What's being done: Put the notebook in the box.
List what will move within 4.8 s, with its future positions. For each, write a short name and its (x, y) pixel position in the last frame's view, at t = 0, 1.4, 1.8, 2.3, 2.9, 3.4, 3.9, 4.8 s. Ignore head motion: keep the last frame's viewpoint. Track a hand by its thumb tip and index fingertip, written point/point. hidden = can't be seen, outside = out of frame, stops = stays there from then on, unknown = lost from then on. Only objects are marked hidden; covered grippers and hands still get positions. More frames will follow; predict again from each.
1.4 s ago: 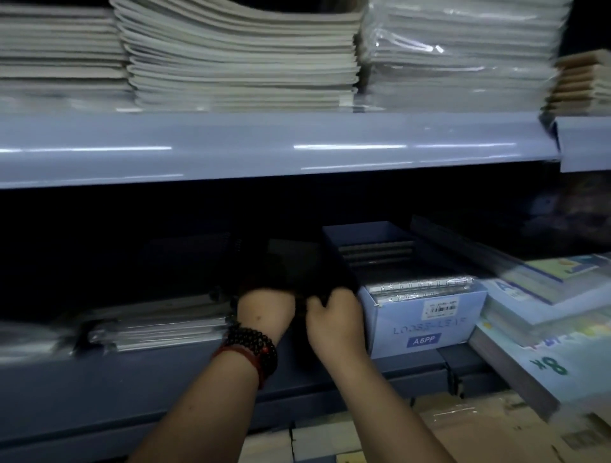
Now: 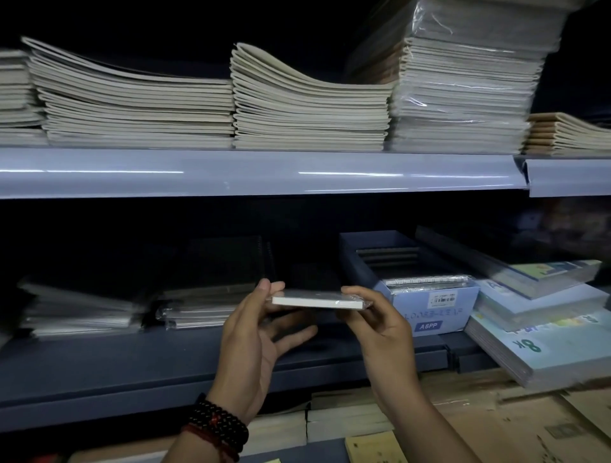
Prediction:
small wrapped spiral notebook: (318, 299) (318, 254) (419, 257) (413, 263) (419, 263) stops
small wrapped spiral notebook: hidden hidden hidden hidden hidden (316, 279) (339, 271) (334, 292)
left hand: (267, 285)/(287, 288) (279, 284)/(273, 276) (380, 258)/(386, 278) (364, 270)/(363, 300) (313, 300)/(310, 318) (310, 296)/(309, 314) (330, 295)/(312, 276) (291, 296)/(294, 278)
right hand: (343, 307)/(343, 290) (354, 264)/(370, 254) (460, 248)/(466, 257) (463, 265)/(466, 267) (336, 294)/(338, 300) (331, 294)/(330, 303) (355, 295)/(352, 283) (349, 306)/(352, 291)

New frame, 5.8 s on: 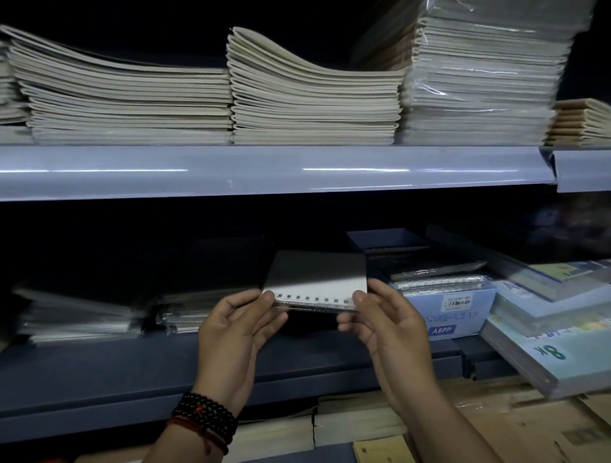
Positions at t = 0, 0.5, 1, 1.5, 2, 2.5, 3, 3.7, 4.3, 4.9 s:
small wrapped spiral notebook: (316, 281) (351, 262) (397, 241) stops
small wrapped spiral notebook: hidden hidden hidden hidden hidden (325, 283) (327, 305) (304, 319) (321, 280) (429, 260)
left hand: (271, 296)/(262, 290) (302, 282)/(300, 279) (363, 241)/(359, 239) (331, 294)/(327, 291) (313, 298)/(320, 310) (314, 303)/(314, 300) (300, 302)/(306, 287) (275, 317)/(262, 284) (276, 305)/(281, 299) (400, 271)/(409, 283)
right hand: (357, 297)/(362, 281) (387, 268)/(387, 276) (432, 227)/(436, 223) (370, 262)/(363, 258) (339, 302)/(336, 303) (348, 306)/(344, 298) (356, 301)/(357, 286) (352, 303)/(349, 296) (362, 290)/(372, 274) (470, 264)/(469, 268)

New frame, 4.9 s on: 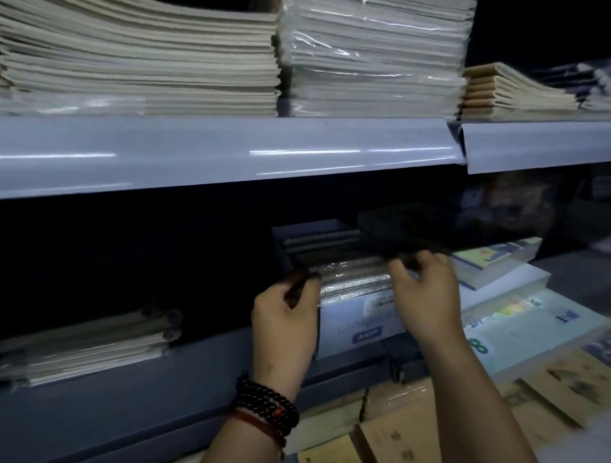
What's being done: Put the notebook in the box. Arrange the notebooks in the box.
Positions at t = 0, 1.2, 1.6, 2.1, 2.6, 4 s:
small wrapped spiral notebook: (346, 261) (253, 273) stops
blue A6PP loose-leaf box: (351, 298) (261, 308) (262, 309) stops
left hand: (316, 275)/(325, 289) (265, 322)/(238, 306) (243, 297)/(237, 304) (243, 293)/(233, 286) (243, 289)/(227, 276) (215, 297)/(193, 339)
right hand: (395, 258)/(395, 262) (306, 296)/(301, 278) (280, 300)/(283, 279) (290, 289)/(287, 274) (283, 302)/(282, 284) (309, 269)/(311, 307)

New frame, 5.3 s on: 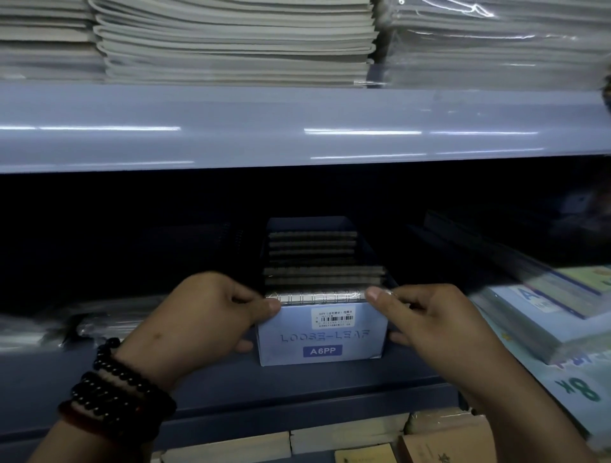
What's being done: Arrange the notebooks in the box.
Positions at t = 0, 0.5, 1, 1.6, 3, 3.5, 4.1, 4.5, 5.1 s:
small wrapped spiral notebook: (324, 271) (324, 271) (318, 270) (314, 276) stops
left hand: (284, 297)/(285, 316) (278, 289)/(269, 322) (265, 281)/(237, 321) (269, 297)/(271, 298) (269, 292)/(270, 281) (270, 292)/(269, 275) (272, 295)/(271, 277) (276, 297)/(266, 277) (273, 296)/(261, 277)
right hand: (365, 288)/(364, 309) (367, 290)/(363, 305) (373, 277)/(384, 303) (365, 297)/(368, 291) (376, 289)/(378, 278) (369, 289)/(377, 279) (374, 285)/(376, 275) (370, 286)/(373, 278) (362, 294)/(377, 280)

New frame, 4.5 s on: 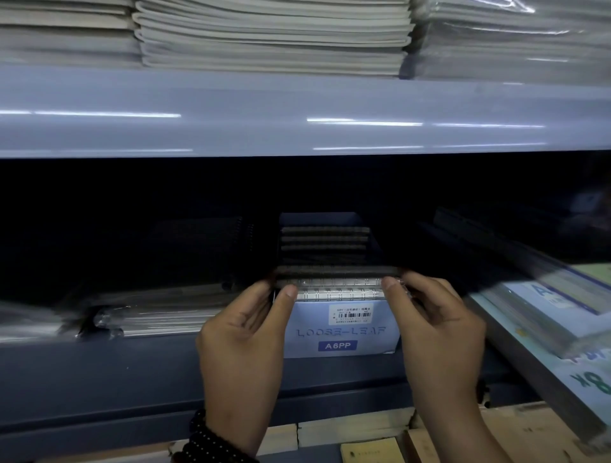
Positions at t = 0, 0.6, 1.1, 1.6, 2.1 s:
left hand: (298, 289)/(289, 270) (294, 289)/(281, 270) (290, 285)/(285, 269) stops
right hand: (390, 280)/(392, 273) (381, 288)/(395, 274) (376, 285)/(390, 276) (382, 279)/(394, 274) (387, 276)/(400, 267)

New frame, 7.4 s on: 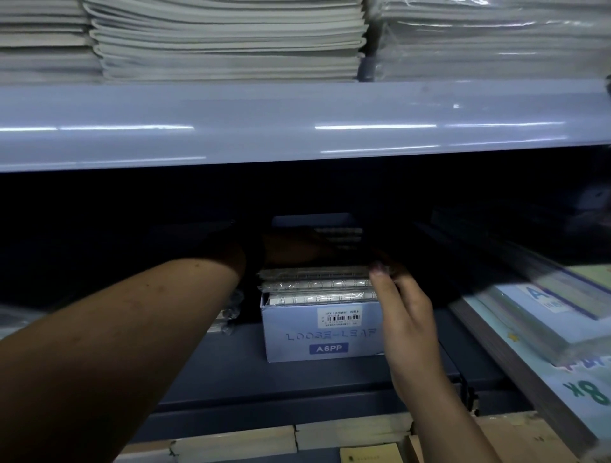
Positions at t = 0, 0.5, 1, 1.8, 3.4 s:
small wrapped spiral notebook: (317, 272) (323, 272) (326, 271) (327, 270) (328, 206)
right hand: (380, 272)/(360, 266) (390, 265)/(386, 262) (424, 256)/(378, 255) (365, 270)/(362, 297) (380, 202)/(381, 185)

